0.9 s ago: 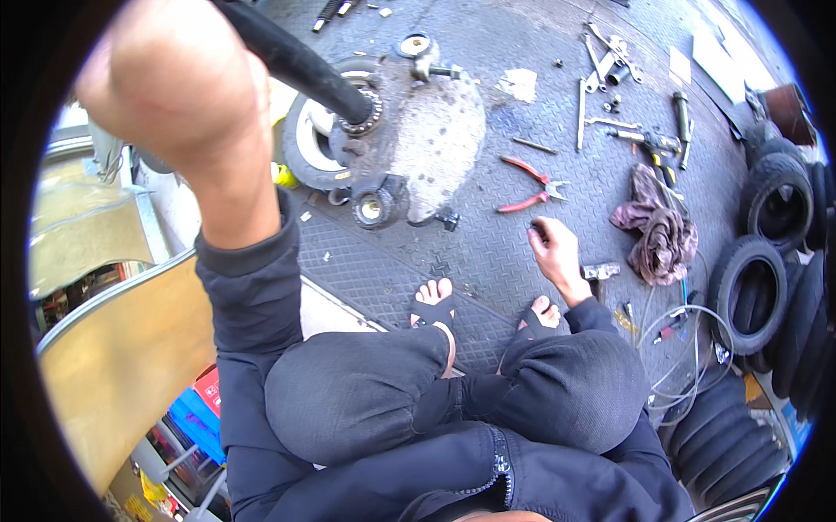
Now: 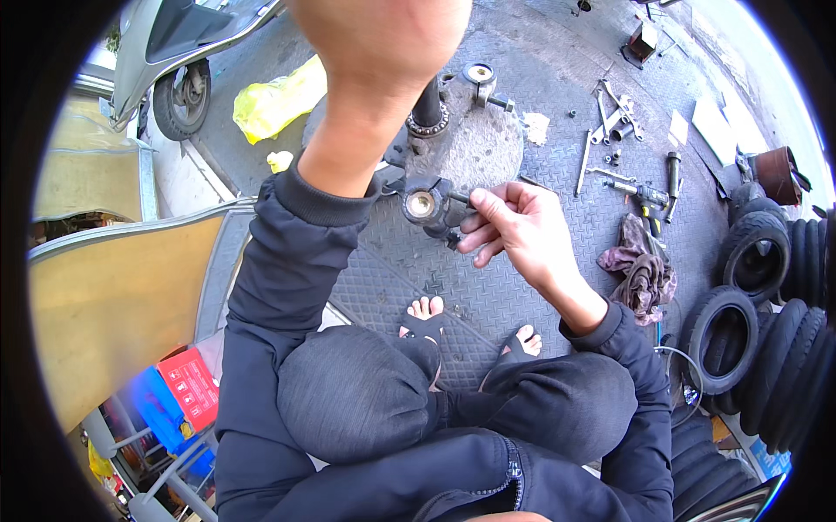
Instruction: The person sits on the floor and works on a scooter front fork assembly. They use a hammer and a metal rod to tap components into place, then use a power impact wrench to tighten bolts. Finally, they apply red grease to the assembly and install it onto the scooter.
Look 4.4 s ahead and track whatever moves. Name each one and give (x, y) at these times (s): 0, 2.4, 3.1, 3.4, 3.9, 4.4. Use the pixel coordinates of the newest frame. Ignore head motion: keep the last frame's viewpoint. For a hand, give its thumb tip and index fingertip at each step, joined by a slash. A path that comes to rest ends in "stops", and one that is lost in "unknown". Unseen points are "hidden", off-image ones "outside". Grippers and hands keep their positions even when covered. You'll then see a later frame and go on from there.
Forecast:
scooter front fork assembly: (444, 141) (464, 137) (465, 127) (453, 134) (441, 126) (456, 125)
dark clamp bolt: (461, 198) hidden (479, 189) (470, 193) (458, 182) (467, 179)
cordless impact wrench: (649, 202) (635, 210) (645, 289) (566, 272) (569, 258) (558, 264)
dirty pinkish rag: (640, 271) (640, 271) (568, 236) (558, 236) stops
right hand: (475, 194)/(474, 208) (635, 226)/(642, 224) (621, 293)/(635, 263) (529, 292)/(531, 280) (534, 282)/(538, 257) (524, 282)/(530, 259)

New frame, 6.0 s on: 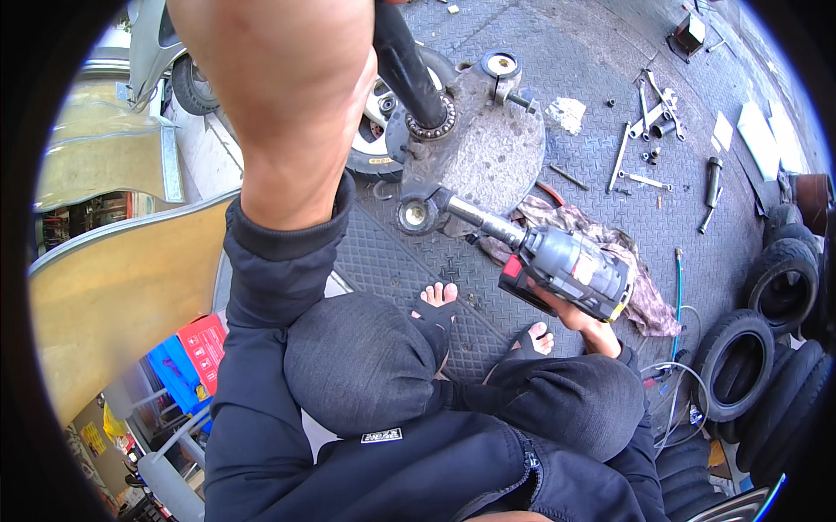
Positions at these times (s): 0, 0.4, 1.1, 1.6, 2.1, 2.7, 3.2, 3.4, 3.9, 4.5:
scooter front fork assembly: (448, 138) (455, 145) (489, 107) (481, 82) (474, 66) (481, 62) (484, 59) (485, 65) (399, 109) (391, 131)
cordless impact wrench: (568, 270) (564, 270) (627, 203) (618, 178) (612, 173) (614, 177) (615, 173) (616, 174) (653, 214) (579, 267)
right hand: (529, 287)/(536, 269) (531, 290)/(538, 270) (580, 220)/(582, 198) (575, 203)/(580, 186) (570, 198)/(573, 178) (570, 198)/(574, 175) (571, 196)/(580, 177) (572, 195)/(578, 175) (618, 221)/(628, 202) (563, 271)/(563, 246)

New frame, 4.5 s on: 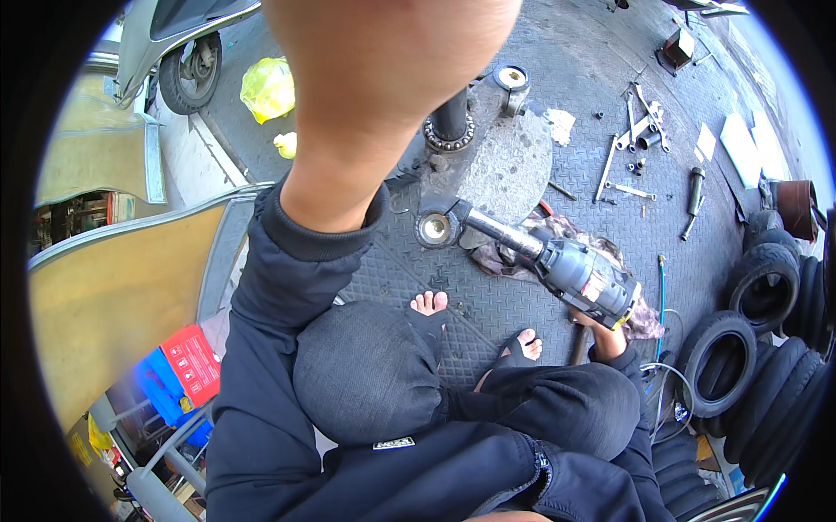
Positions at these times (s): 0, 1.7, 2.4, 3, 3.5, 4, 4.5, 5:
scooter front fork assembly: (460, 150) (373, 152) (489, 124) (510, 164) (506, 164) (511, 168) (517, 166) (519, 162)
cordless impact wrench: (579, 277) (628, 345) stops
right hand: (559, 280)/(559, 256) (616, 319)/(633, 313) (527, 199)/(543, 182) (525, 211)/(541, 193) (527, 217)/(540, 191) (526, 216)/(539, 197) stops

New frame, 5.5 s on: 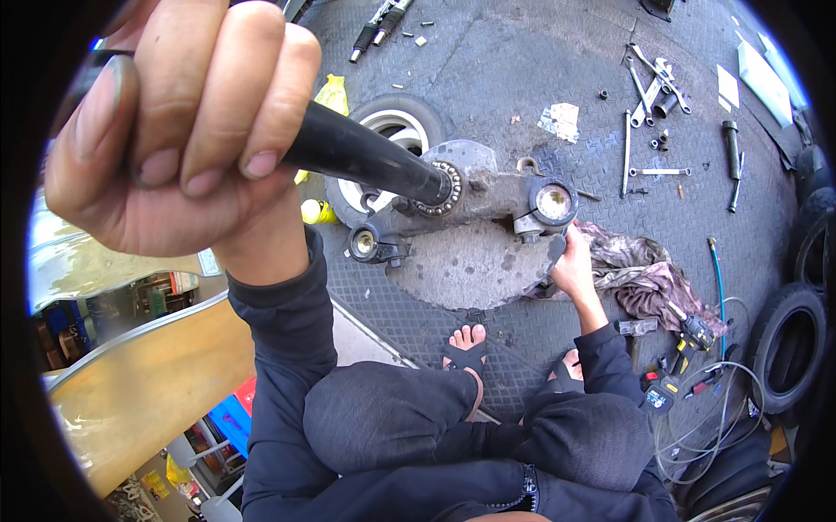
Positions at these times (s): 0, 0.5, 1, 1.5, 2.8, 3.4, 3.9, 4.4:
scooter front fork assembly: (457, 202) (520, 195) (494, 195) (485, 187) (469, 193) (446, 235) (450, 215) (437, 171)
left hand: (105, 151)/(130, 148) (140, 99)/(155, 8) (281, 125)/(260, 96) (283, 124)/(265, 128) (355, 81)/(358, 97) (368, 97)/(348, 90) (296, 61)/(320, 67) (348, 44)/(358, 39)
right hand: (543, 245)/(547, 214) (545, 251)/(564, 214) (634, 428)/(643, 421) (675, 470)/(669, 471) outside outside outside outside

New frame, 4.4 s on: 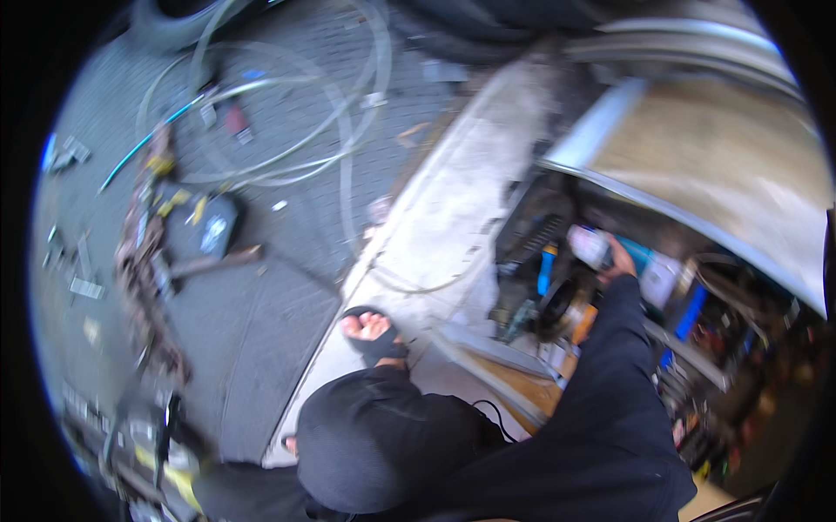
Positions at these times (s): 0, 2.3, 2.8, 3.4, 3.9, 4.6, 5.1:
scooter front fork assembly: (137, 437) (136, 494) hidden hidden hidden hidden hidden
white tub of red grease: (590, 247) (176, 383) stops
right hand: (609, 235)/(606, 245) (229, 325)/(204, 318) (225, 317)/(224, 313) outside/(146, 509) (183, 507)/(152, 501) (170, 499)/(143, 496) (176, 500)/(147, 498)

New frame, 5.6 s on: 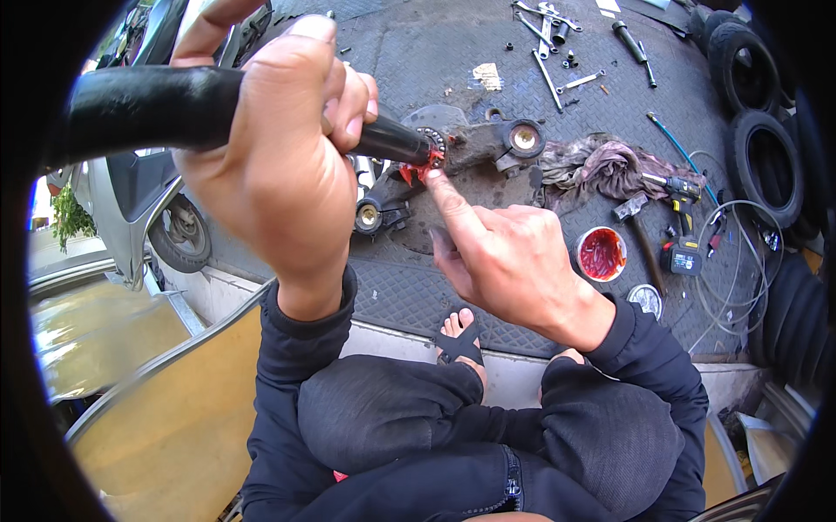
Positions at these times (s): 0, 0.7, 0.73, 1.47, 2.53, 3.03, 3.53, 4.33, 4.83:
scooter front fork assembly: (445, 157) (442, 154) (444, 154) hidden (458, 156) (463, 158) (473, 160) (454, 167) (448, 161)
left hand: (300, 43)/outside (313, 32)/outside (313, 32)/outside unknown
right hand: (453, 242)/(437, 172) (460, 224)/(446, 167) (459, 229)/(445, 171) (453, 229)/(451, 150) (617, 280)/(607, 258) (613, 283)/(605, 271) (511, 262)/(494, 167) (451, 236)/(449, 148) (449, 234)/(451, 145)

